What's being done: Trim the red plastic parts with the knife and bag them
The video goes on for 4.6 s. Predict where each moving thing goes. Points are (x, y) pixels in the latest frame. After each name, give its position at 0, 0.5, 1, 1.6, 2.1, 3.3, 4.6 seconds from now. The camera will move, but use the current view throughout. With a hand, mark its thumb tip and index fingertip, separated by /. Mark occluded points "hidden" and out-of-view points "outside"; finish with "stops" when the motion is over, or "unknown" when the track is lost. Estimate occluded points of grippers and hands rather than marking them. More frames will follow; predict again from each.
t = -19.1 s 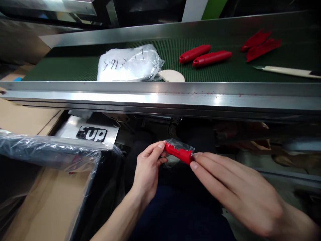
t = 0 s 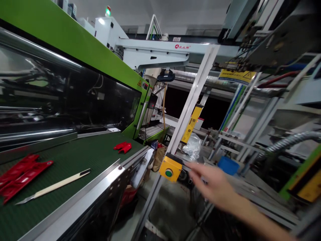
red plastic part: (25, 179) (25, 179) (17, 195) hidden hidden hidden hidden
right hand: (196, 167)/(188, 160) (168, 178)/(166, 179) (16, 201)/(14, 194) unknown

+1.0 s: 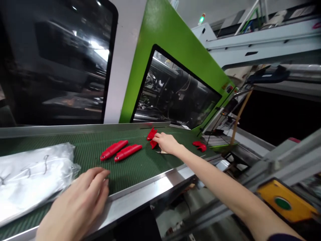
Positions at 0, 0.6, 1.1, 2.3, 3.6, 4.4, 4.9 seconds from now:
red plastic part: (155, 142) (104, 240) outside hidden hidden outside hidden
craft knife with cream handle: (172, 149) (172, 149) hidden outside outside outside outside
right hand: (157, 144)/(155, 140) (151, 176)/(141, 169) (166, 177)/(158, 173) outside outside outside outside

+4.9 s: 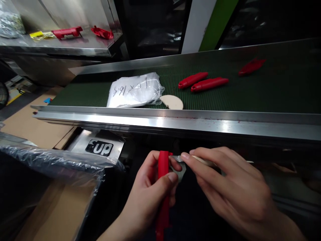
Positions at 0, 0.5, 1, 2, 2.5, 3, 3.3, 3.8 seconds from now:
red plastic part: (163, 195) (164, 198) (163, 200) (166, 204) (169, 208) (172, 210) (172, 211) (169, 212)
craft knife with cream handle: (207, 162) (210, 163) (209, 168) (214, 175) (216, 171) (219, 171) (219, 172) (255, 166)
left hand: (177, 172)/(175, 168) (180, 177)/(176, 173) (176, 175)/(183, 179) (174, 179)/(185, 183) (175, 178)/(195, 195) (175, 179)/(200, 204) (174, 178)/(199, 207) (172, 175)/(192, 197)
right hand: (199, 172)/(184, 158) (202, 172)/(188, 160) (203, 176)/(188, 165) (208, 181)/(191, 172) (208, 179)/(193, 172) (211, 183)/(195, 173) (212, 184)/(196, 175) (230, 166)/(230, 155)

